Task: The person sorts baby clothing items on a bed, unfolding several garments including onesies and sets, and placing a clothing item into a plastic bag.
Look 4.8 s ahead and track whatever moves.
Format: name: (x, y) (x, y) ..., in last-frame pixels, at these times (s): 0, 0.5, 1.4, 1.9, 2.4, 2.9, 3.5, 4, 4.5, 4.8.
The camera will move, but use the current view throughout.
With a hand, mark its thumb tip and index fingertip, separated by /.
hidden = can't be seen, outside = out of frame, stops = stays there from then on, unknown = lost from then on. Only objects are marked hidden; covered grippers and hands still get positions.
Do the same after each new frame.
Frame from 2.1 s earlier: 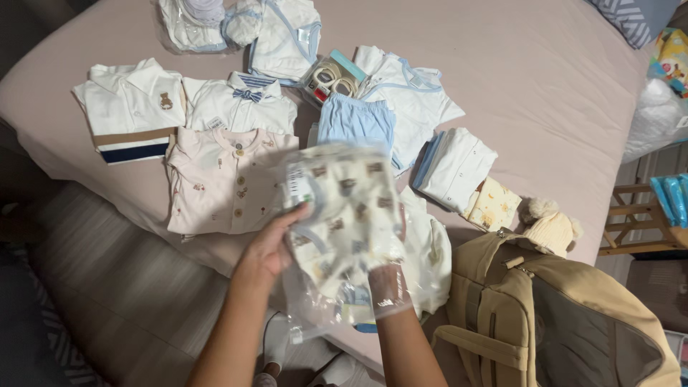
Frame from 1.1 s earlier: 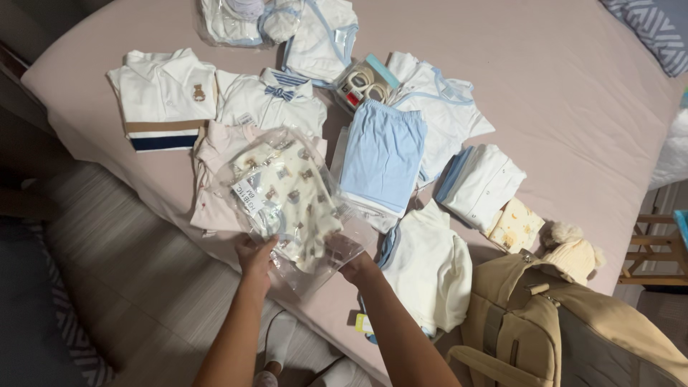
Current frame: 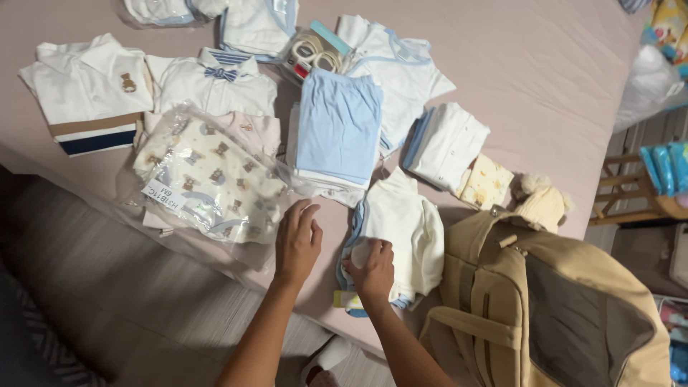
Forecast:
cream onesie with two-bear motif: (400, 234) (405, 229) (421, 230) (425, 236) (429, 234) (415, 239) (393, 246) (384, 242) (408, 234) (406, 238)
left hand: (312, 220)/(311, 203) (350, 255)/(340, 244) (352, 257)/(342, 249) (351, 257)/(340, 244) (379, 253)/(375, 240) (377, 223)/(384, 227) (364, 259)/(365, 246) (349, 255)/(351, 250) (381, 251)/(392, 262) (356, 250)/(364, 248)
right hand: (348, 264)/(369, 243) (403, 261)/(409, 259) (420, 262)/(424, 251) (436, 265)/(441, 254) (446, 267)/(450, 255) (382, 276)/(376, 260) (420, 261)/(429, 254) (416, 265)/(421, 259) (401, 254)/(405, 242) (423, 258)/(424, 252)

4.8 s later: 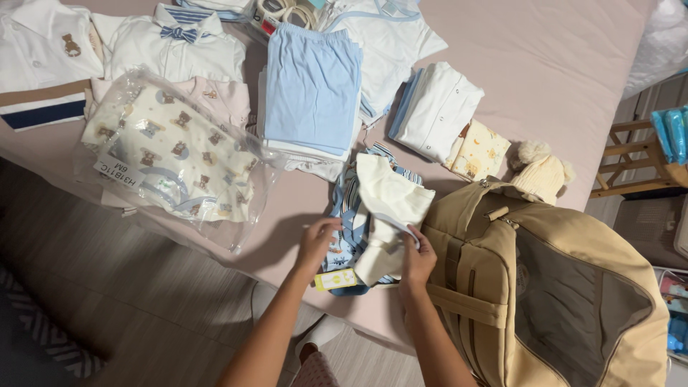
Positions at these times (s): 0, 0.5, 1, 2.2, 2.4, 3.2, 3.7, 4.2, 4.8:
onesie with all-over bear print: (172, 153) (172, 153) (177, 151) (377, 169) (369, 151) (313, 96) (307, 104) stops
cream onesie with two-bear motif: (391, 213) (373, 206) (373, 206) (373, 206) (373, 206) (373, 206) (376, 210) (379, 216) (388, 211)
left hand: (334, 228)/(344, 225) (183, 187)/(183, 177) (129, 153)/(119, 125) (297, 194)/(343, 209) (289, 139)/(321, 142) (290, 117)/(272, 57) (306, 171)/(324, 154) (322, 211)/(342, 196) (355, 207)/(348, 208)
right hand: (407, 233)/(409, 226) (278, 207)/(274, 199) (207, 176)/(215, 168) (402, 169)/(392, 163) (396, 183)/(393, 161) (309, 205)/(313, 184) (344, 215)/(347, 216) (346, 229)/(344, 231) (352, 226)/(355, 217)

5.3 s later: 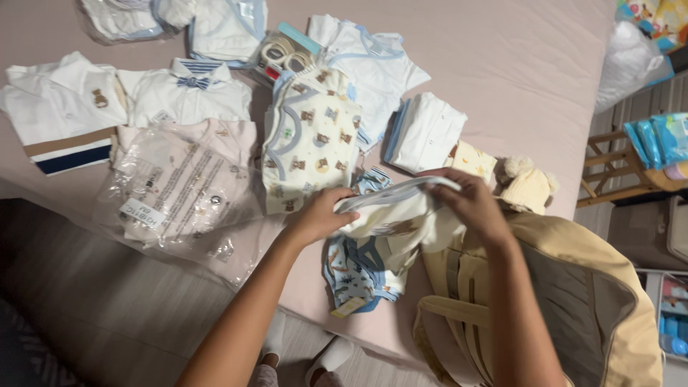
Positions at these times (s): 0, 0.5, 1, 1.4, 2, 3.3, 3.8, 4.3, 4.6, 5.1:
onesie with all-over bear print: (312, 138) (312, 138) (312, 138) (312, 138) (292, 126) (358, 165) (428, 145) hidden hidden hidden
cream onesie with two-bear motif: (400, 215) (346, 165) (291, 124) (291, 128) (302, 138) (437, 203) (440, 179) (502, 200) (396, 286) (371, 249)
left hand: (358, 217)/(354, 202) (343, 194)/(341, 193) (269, 157)/(270, 158) (271, 161)/(252, 149) (277, 163)/(273, 149) (376, 239)/(389, 217) (374, 153)/(381, 133) (360, 187)/(383, 156) (323, 320)/(326, 300) (329, 220)/(322, 212)
right hand: (430, 191)/(419, 185) (373, 87)/(378, 76) (293, 70)/(288, 61) (289, 85)/(272, 56) (311, 93)/(307, 83) (467, 190)/(468, 178) (474, 160)/(485, 148) (522, 208)/(535, 179) (436, 318)/(430, 299) (404, 229)/(409, 219)

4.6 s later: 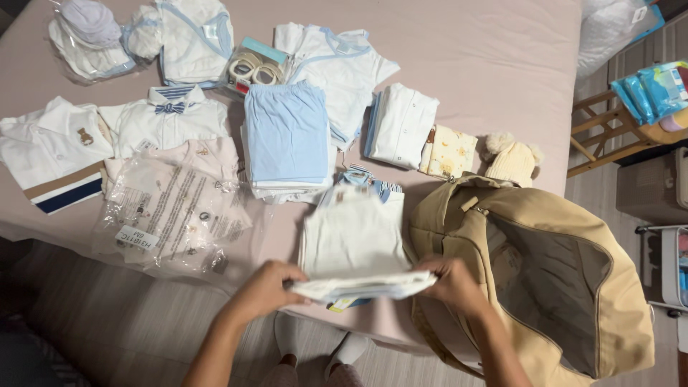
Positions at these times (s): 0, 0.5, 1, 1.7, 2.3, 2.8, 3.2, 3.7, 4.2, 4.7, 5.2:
clear plastic bag with label: (175, 218) (175, 218) (175, 218) (175, 218) (175, 218) (175, 218) (175, 218) (187, 210) (189, 224) (169, 227) (213, 196)
cream onesie with two-bear motif: (358, 258) (345, 235) (337, 229) (344, 228) (342, 234) (331, 229) (346, 220) (353, 217) (311, 213) (325, 218) (303, 211)
left hand: (308, 303)/(309, 284) (311, 213)/(305, 207) (320, 254)/(293, 254) (308, 249)/(308, 252) (317, 253)/(316, 252) (294, 246)/(303, 225) (271, 234)/(269, 233) (242, 234)/(236, 229) (218, 230)/(226, 220) (193, 206)/(192, 184) (235, 223)/(235, 185)
right hand: (413, 290)/(406, 272) (381, 212)/(387, 203) (360, 206)/(375, 193) (386, 242)/(386, 244) (386, 248)/(382, 246) (396, 248)/(364, 240) (380, 242)/(372, 234) (389, 246)/(372, 226) (367, 241)/(349, 195) (382, 258)/(376, 245) (342, 241)/(315, 205)

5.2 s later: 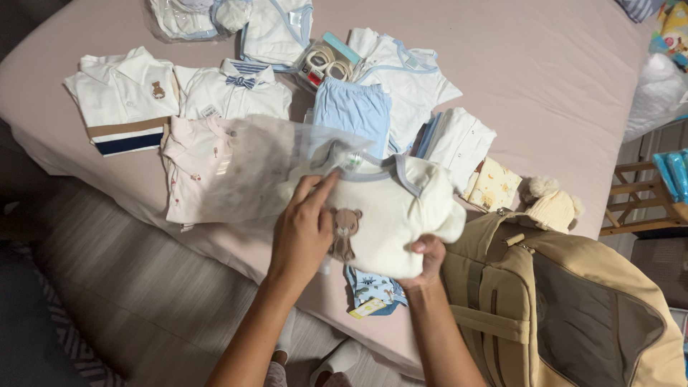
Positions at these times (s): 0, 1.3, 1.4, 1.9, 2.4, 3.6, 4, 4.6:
clear plastic bag with label: (274, 177) (320, 209) (319, 209) (273, 232) (307, 201) (343, 208) (348, 201) (330, 134)
cream onesie with two-bear motif: (378, 213) (341, 267) (344, 257) (350, 253) (322, 217) (349, 202) (353, 198) (332, 128)
left hand: (320, 210)/(332, 170) (340, 188)/(345, 178) (333, 187)/(338, 175) (348, 187)/(347, 175) (402, 202)/(393, 174) (311, 194)/(314, 194) (330, 179)/(331, 177) (334, 167)/(301, 156)
right hand: (415, 254)/(391, 210) (347, 298)/(335, 267) (350, 292)/(339, 254) (436, 239)/(369, 219) (429, 219)/(372, 201) (419, 219)/(385, 200) (435, 222)/(415, 199) (395, 177)/(377, 174)

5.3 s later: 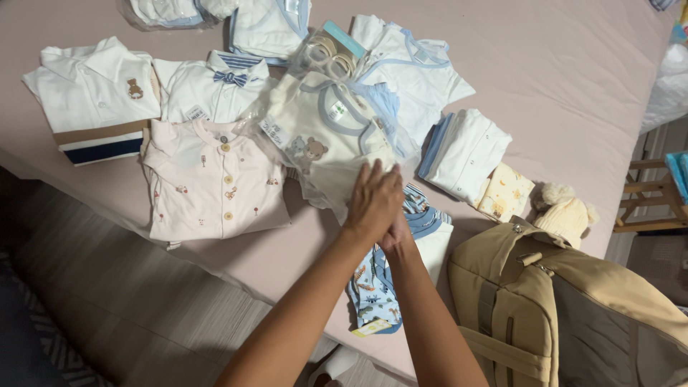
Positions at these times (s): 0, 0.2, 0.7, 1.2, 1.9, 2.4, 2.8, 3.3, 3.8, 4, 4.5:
yellow paper tag: hidden hidden hidden hidden (407, 169) (388, 144) (397, 141) (382, 145) stops
white and blue-trimmed onesies: (428, 242) (428, 242) (428, 242) (428, 242) (428, 242) (428, 242) (428, 242) (428, 242) (442, 268) (449, 273) (489, 287)
left hand: (393, 191)/(397, 176) (410, 203)/(411, 190) (366, 189)/(364, 157) (394, 214)/(392, 166) (392, 161)/(389, 140) (404, 182)/(403, 152) (404, 182)/(405, 154) (397, 199)/(400, 170) (372, 272)/(353, 257) (377, 276)/(360, 267) (373, 274)/(367, 273)
right hand: (382, 184)/(364, 180) (387, 173)/(371, 167) (399, 195)/(393, 197) (400, 184)/(392, 184) (400, 195)/(409, 188) (405, 169)/(409, 163) (411, 171)/(416, 162) (423, 173)/(424, 169) (374, 275)/(415, 259) (387, 278)/(416, 260) (469, 294)/(457, 301)

